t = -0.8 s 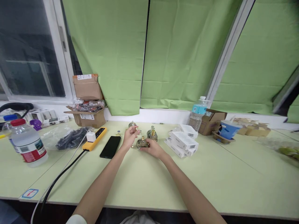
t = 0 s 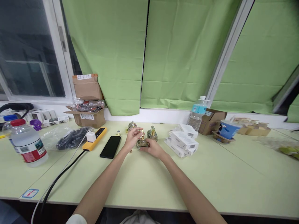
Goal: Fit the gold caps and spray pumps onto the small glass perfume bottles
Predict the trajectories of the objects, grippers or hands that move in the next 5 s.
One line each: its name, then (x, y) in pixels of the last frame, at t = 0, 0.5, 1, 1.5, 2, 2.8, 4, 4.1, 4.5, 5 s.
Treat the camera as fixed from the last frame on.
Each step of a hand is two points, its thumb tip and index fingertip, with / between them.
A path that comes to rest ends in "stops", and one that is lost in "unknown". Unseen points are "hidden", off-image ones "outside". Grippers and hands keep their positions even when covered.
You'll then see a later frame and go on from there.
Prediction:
glass perfume bottle with brownish flowers: (143, 144) (143, 144) (143, 143) (143, 143) (143, 144) (150, 143) (152, 141) stops
gold bottle cap: (142, 133) (143, 136) (143, 137) (143, 137) (143, 138) (152, 136) stops
left hand: (144, 133)/(143, 130) (146, 137)/(145, 133) (144, 132)/(143, 135) (143, 133)/(144, 137) (144, 134)/(144, 138) (135, 137)/(136, 134) (127, 134)/(126, 127) (125, 135)/(124, 127) (125, 136)/(123, 130) (127, 137)/(127, 133)
right hand: (141, 149)/(146, 147) (141, 150)/(145, 147) (141, 149)/(145, 147) (141, 150)/(142, 145) (141, 150)/(142, 145) (149, 143)/(153, 140) (132, 150)/(135, 149) (129, 156)/(132, 151) (131, 158)/(132, 155) (134, 154)/(132, 155)

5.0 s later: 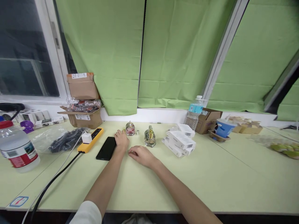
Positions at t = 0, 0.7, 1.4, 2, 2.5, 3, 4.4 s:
gold spray pump collar: (130, 153) (136, 147) (137, 146) (136, 145) (127, 146) (128, 150) hidden
small spray pump with tube: hidden (128, 133) (136, 140) stops
left hand: (125, 138)/(124, 134) (128, 138)/(128, 132) (138, 149)/(140, 139) (134, 144)/(135, 140) (132, 137)/(131, 136) (128, 138)/(129, 135) (132, 134)/(130, 128)
right hand: (132, 155)/(129, 156) (137, 150)/(135, 150) (140, 147)/(139, 149) (139, 148)/(138, 147) (138, 146)/(137, 146) (130, 153)/(128, 155) (132, 155)/(131, 155)

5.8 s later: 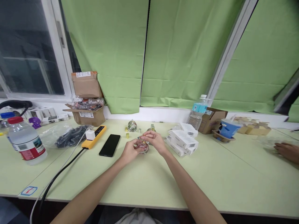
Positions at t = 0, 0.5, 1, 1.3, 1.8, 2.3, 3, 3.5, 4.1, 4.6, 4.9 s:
left hand: (145, 149)/(144, 144) (144, 147)/(144, 142) (143, 148)/(144, 142) (144, 147)/(144, 143) (144, 148)/(144, 144) (145, 148)/(144, 143) (145, 148)/(144, 143) (145, 148)/(144, 142) (134, 138)/(137, 138) (136, 149)/(137, 146) (127, 138)/(131, 135)
right hand: (143, 139)/(145, 136) (142, 139)/(144, 136) (141, 140)/(143, 138) (141, 141)/(144, 139) (143, 139)/(143, 140) (144, 140)/(143, 140) (145, 140)/(143, 139) (145, 141)/(143, 139) (144, 144)/(143, 140) (143, 150)/(144, 147) (142, 151)/(143, 148)

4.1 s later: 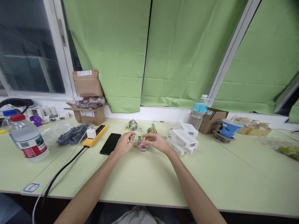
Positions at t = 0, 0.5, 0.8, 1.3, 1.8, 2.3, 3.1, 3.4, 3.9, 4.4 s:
gold bottle cap: (128, 134) (128, 134) (128, 134) (128, 131) (134, 127) (139, 136) (140, 140) (140, 140) (140, 140) (147, 140)
left hand: (136, 137)/(138, 137) (137, 148)/(137, 144) (127, 137)/(132, 134) (130, 139)/(132, 133) (138, 130)/(136, 126) (141, 137)/(142, 134) (141, 136)/(141, 134) (141, 136)/(141, 137) (142, 137)/(140, 136) (139, 136)/(138, 134)
right hand: (145, 143)/(143, 139) (144, 149)/(145, 146) (143, 149)/(144, 147) (139, 148)/(141, 146) (139, 151)/(138, 148) (139, 150)/(138, 148) (138, 150)/(139, 147) (139, 150)/(140, 148) (139, 151)/(140, 148) (144, 148)/(149, 146)

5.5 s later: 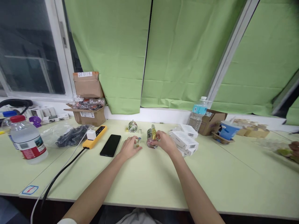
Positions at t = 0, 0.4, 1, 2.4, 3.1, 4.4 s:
glass perfume bottle with green flowers: (133, 127) (133, 127) (133, 127) (133, 127) (133, 127) (134, 145)
small spray pump with tube: (140, 139) (140, 139) (139, 139) (133, 142) (140, 142) (140, 142)
left hand: (141, 148)/(139, 141) (140, 147)/(138, 145) (131, 139)/(133, 137) (131, 136)/(135, 140) (133, 130)/(129, 125) (135, 149)/(128, 148)
right hand: (153, 143)/(157, 138) (145, 137)/(145, 136) (138, 143)/(138, 135) (137, 145)/(131, 142) (137, 144)/(137, 141) (141, 145)/(139, 139)

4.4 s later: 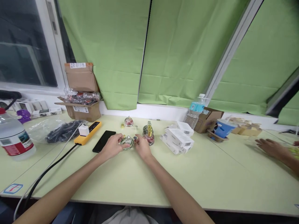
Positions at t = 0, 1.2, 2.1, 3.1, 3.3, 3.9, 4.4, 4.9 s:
glass perfume bottle with green flowers: (127, 142) (135, 146) (132, 147) (127, 148) stops
left hand: (129, 146)/(122, 145) (125, 142)/(124, 139) (127, 139)/(127, 139) (129, 140)/(130, 137) (129, 140)/(130, 138) (129, 141)/(129, 141) (129, 141)/(130, 141) (129, 142)/(129, 144)
right hand: (136, 142)/(135, 136) (135, 146)/(142, 147) (131, 147)/(139, 148) (124, 149)/(127, 149) stops

